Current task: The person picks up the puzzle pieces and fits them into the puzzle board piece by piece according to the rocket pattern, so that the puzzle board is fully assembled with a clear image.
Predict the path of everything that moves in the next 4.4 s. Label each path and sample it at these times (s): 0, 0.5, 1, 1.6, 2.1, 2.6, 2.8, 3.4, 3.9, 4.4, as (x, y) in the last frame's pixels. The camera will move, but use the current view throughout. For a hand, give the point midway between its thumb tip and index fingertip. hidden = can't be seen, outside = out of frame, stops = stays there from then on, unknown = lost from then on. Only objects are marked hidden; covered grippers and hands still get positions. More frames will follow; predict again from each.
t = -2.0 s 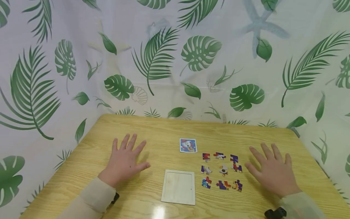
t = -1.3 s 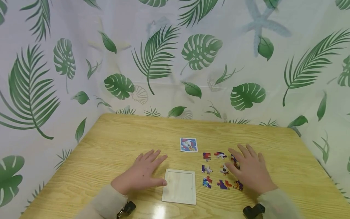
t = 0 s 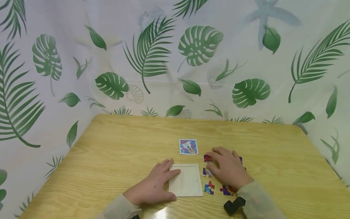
red and purple corner puzzle piece: (207, 158) (207, 158) (209, 157) (208, 158) (189, 167) (178, 170) stops
left hand: (184, 176) (181, 172) (179, 171) (180, 174) stops
right hand: (209, 154) (211, 153) (213, 152) (212, 155) (194, 162) (184, 165) stops

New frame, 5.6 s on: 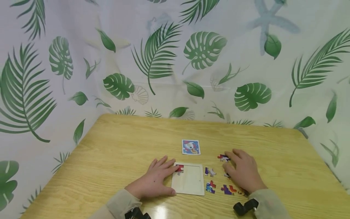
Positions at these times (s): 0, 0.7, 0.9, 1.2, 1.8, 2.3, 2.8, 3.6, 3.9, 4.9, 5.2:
red, white and purple edge puzzle piece: (224, 158) (224, 158) (224, 158) (224, 158) (212, 160) (191, 165) (188, 169) stops
right hand: (226, 153) (225, 154) (226, 153) (225, 154) (215, 157) (196, 160) (193, 164) (194, 165) (193, 168) (207, 160) (227, 155)

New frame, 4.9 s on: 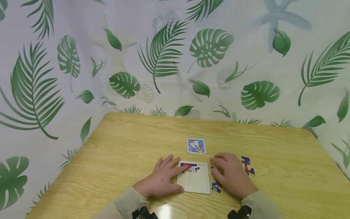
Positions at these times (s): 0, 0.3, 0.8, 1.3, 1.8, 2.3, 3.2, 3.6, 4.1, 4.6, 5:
dark purple corner puzzle piece: (246, 160) (245, 160) (245, 159) (245, 160) (246, 160) (247, 158) (201, 168) stops
right hand: (213, 159) (233, 155) (245, 154) (244, 154) (246, 153) (247, 150) (205, 159) (207, 160) (207, 160) (203, 165) (202, 166)

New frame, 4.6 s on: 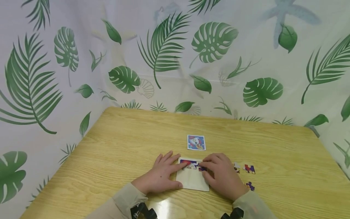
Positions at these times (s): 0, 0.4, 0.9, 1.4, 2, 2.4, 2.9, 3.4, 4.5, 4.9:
white puzzle piece with purple edge: (216, 169) (216, 169) (216, 169) (216, 169) (216, 169) (215, 166) (216, 167) (209, 163) (185, 172) (185, 172)
right hand: (204, 163) (202, 163) (202, 163) (203, 162) (225, 158) (217, 161) (219, 162) (211, 160) (191, 168) (191, 168)

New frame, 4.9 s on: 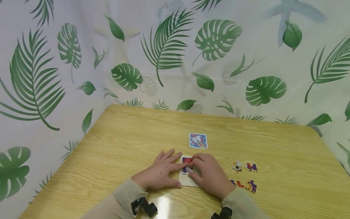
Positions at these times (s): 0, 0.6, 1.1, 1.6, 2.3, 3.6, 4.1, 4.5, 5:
white puzzle piece with black nose: (237, 167) (237, 167) (237, 167) (237, 167) hidden (237, 166) (238, 167) (232, 166) (200, 170)
right hand: (193, 166) (194, 171) (194, 170) (194, 168) (213, 158) (235, 161) (235, 162) (229, 161) (203, 166)

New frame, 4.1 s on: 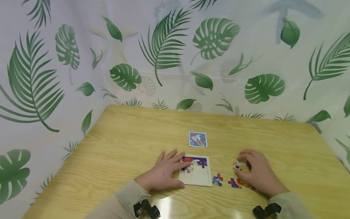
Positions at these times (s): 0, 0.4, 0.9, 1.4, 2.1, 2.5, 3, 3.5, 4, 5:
white puzzle piece with black nose: (238, 165) (231, 165) (200, 169) (195, 170) stops
right hand: (234, 160) (229, 160) (203, 165) (197, 165) (197, 164) (198, 164) (200, 162) (228, 157) (251, 158) (250, 160)

